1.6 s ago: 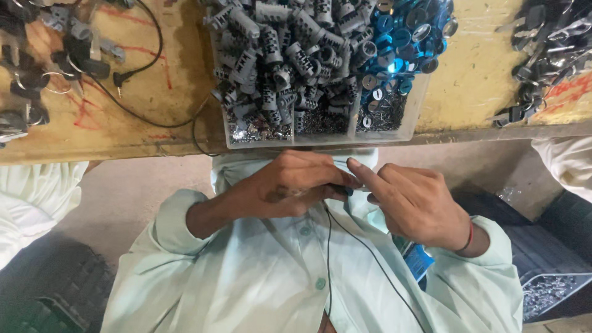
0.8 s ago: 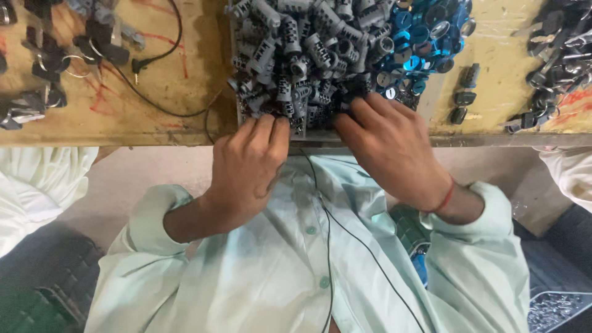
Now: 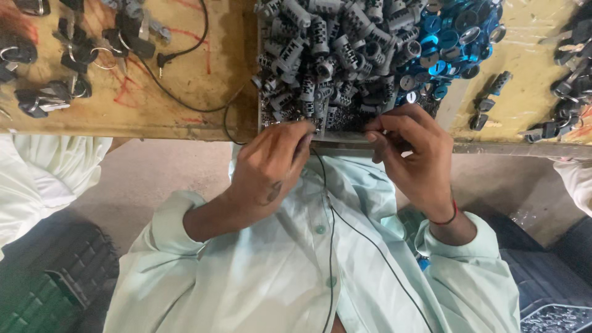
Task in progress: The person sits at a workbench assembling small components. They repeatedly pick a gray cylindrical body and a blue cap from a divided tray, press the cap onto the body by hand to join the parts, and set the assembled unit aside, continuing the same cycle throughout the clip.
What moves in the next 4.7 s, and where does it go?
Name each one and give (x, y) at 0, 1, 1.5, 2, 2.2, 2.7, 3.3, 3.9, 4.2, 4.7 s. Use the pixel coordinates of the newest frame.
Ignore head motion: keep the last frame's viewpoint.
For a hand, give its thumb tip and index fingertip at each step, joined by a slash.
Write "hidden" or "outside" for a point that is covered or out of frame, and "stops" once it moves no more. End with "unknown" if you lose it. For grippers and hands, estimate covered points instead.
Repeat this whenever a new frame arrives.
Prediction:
left hand: (304, 143)/(307, 133) (355, 154)/(363, 141) (355, 154)/(359, 140) (355, 166)/(356, 155) (358, 164)/(358, 156) (356, 166)/(359, 158) (359, 155)/(363, 148) (378, 158)/(380, 148) (428, 155)/(434, 153) (430, 139)/(434, 138)
right hand: (372, 135)/(372, 128) (378, 151)/(373, 147) (369, 151)/(385, 141) (368, 162)/(378, 141) (396, 146)/(406, 139) (416, 133)/(426, 123) (370, 159)/(378, 152) (395, 159)/(407, 152) (432, 155)/(440, 149) (441, 142)/(452, 137)

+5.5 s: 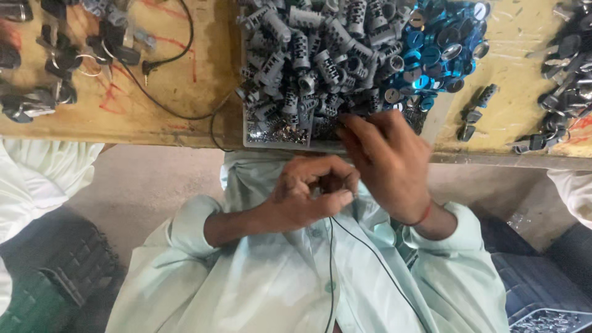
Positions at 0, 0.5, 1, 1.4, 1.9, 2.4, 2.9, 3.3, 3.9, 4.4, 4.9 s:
gray lock cylinder with blue cap: (487, 95) (487, 95) (487, 95) (487, 95) (487, 95) (487, 95) (487, 95) (487, 95) (487, 95) (388, 122) (372, 140)
pair of black keys on a ring: (469, 124) (469, 124) (469, 124) (469, 124) (469, 124) (469, 124) (469, 124) (469, 124) (470, 121) (417, 153) (374, 164)
gray slotted cylinder body: hidden (365, 170) (352, 164) (360, 170) (371, 178) (368, 179) (365, 182) (357, 194) (363, 183) (362, 177) (355, 179)
blue metal cap: hidden hidden hidden hidden hidden (436, 161) (373, 185) (363, 194) (373, 184) (371, 177) (366, 179)
left hand: (350, 192)/(351, 185) (350, 176)/(346, 173) (348, 168)/(340, 161) (354, 185)/(357, 173) (355, 196)/(375, 191) (396, 279)/(417, 262) (347, 183)/(346, 184) (374, 201)/(378, 175) (368, 187)/(374, 170) (350, 175)/(367, 161) (359, 186)/(362, 167)
right hand: (352, 131)/(354, 115) (368, 166)/(367, 154) (365, 164)/(357, 156) (407, 137)/(411, 120) (425, 114)/(430, 111) (445, 154)/(440, 151) (386, 182)/(389, 174) (362, 191)/(369, 158) (472, 148)/(484, 136) (412, 169)/(452, 170) (373, 178)/(391, 164)

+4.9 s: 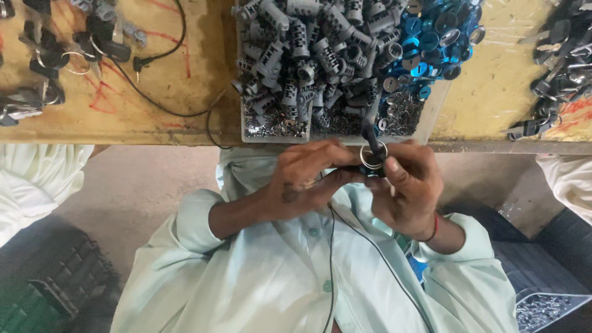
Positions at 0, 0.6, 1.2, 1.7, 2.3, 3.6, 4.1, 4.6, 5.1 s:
gray lock cylinder with blue cap: (370, 131) (348, 82) hidden hidden hidden hidden hidden hidden hidden
pair of black keys on a ring: (374, 154) (363, 130) (368, 131) (389, 165) hidden hidden hidden hidden hidden
gray slotted cylinder body: (354, 171) (351, 157) (344, 157) hidden hidden hidden hidden hidden hidden
blue metal cap: (365, 170) (364, 157) (355, 155) (364, 143) hidden hidden hidden hidden hidden
left hand: (358, 178)/(361, 158) (365, 171)/(358, 150) (360, 168)/(351, 150) (348, 187)/(344, 178) (263, 143)/(276, 129) (288, 135)/(294, 123) (293, 135)/(292, 123) (274, 144)/(281, 137) (286, 144)/(280, 139)
right hand: (371, 170)/(390, 154) (361, 172)/(391, 150) (369, 152)/(384, 141) (379, 145)/(363, 85) (362, 131)/(357, 121) (360, 130)/(354, 120) (351, 126)/(354, 116) (360, 127)/(366, 120) (365, 128)/(365, 120)

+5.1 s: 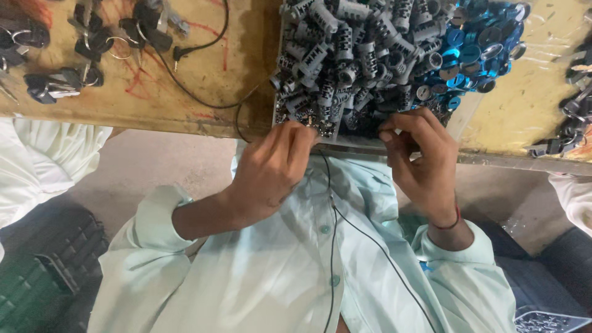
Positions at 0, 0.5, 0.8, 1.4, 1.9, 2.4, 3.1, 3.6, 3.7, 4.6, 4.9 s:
left hand: (310, 143)/(306, 138) (365, 157)/(368, 145) (364, 159)/(368, 144) (369, 172)/(369, 161) (371, 169)/(382, 151) (360, 180)/(362, 173) (372, 179)/(375, 169) (380, 165)/(381, 158) (380, 166)/(380, 159) (379, 162)/(384, 158) (376, 159)/(384, 152)
right hand: (389, 134)/(390, 125) (390, 147)/(394, 139) (383, 154)/(389, 147) (385, 160)/(384, 153) (381, 157)/(393, 154) (400, 159)/(411, 152) (443, 130)/(446, 124) (442, 129)/(447, 126) (433, 136)/(438, 134) (394, 167)/(406, 162) (388, 163)/(399, 158)

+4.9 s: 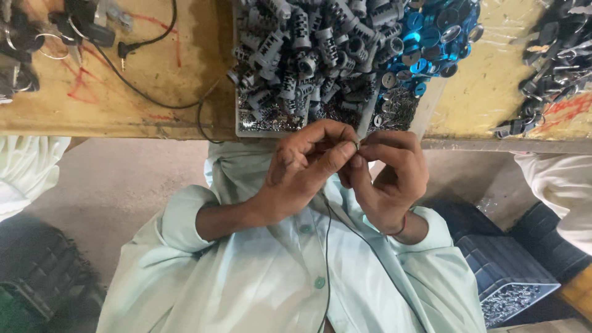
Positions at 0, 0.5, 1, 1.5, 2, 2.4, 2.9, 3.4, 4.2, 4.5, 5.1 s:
gray slotted cylinder body: hidden hidden hidden hidden (364, 157) (352, 155) (355, 159) (351, 170) (362, 161) (359, 161) (352, 161)
left hand: (347, 150)/(355, 142) (343, 153)/(347, 144) (337, 168)/(338, 158) (343, 161)/(343, 156) (348, 163)/(342, 158) (344, 163)/(333, 160) (343, 163)/(332, 161) (342, 174)/(326, 171) (341, 186)/(345, 159) (334, 179)/(342, 165) (342, 166)/(333, 171)
right hand: (359, 154)/(369, 148) (354, 154)/(364, 147) (346, 164)/(355, 155) (364, 104)/(375, 93) (353, 155)/(364, 141) (354, 153)/(353, 144) (354, 158)/(359, 146) (358, 164)/(356, 160) (347, 170)/(365, 159) (367, 105)/(372, 92) (373, 158)/(373, 147)

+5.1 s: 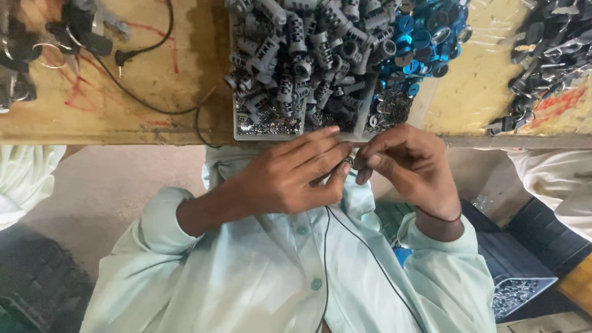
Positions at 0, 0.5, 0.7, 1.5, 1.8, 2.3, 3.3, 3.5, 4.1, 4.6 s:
gray slotted cylinder body: (349, 162) (334, 172) (344, 159) (331, 167) (346, 166) (339, 187) (470, 63) stops
blue metal cap: hidden hidden (355, 164) (341, 169) (355, 167) (349, 188) (469, 74) stops
pair of black keys on a ring: hidden hidden hidden hidden (525, 131) (361, 188) (473, 88) stops
left hand: (339, 167)/(331, 172) (322, 186)/(323, 181) (329, 171)/(326, 170) (334, 175)/(347, 158) (343, 170)/(360, 151) (336, 197)/(346, 181) (252, 144)/(262, 131) (266, 141)/(271, 130) (326, 154)/(335, 142) (341, 163)/(352, 155)
right hand: (369, 158)/(368, 148) (343, 116)/(342, 103) (365, 155)/(358, 144) (504, 77)/(511, 61) (544, 105)/(542, 95) (364, 190)/(360, 149) (350, 131)/(343, 119) (350, 132)/(346, 122) (356, 152)/(359, 144) (357, 170)/(356, 159)

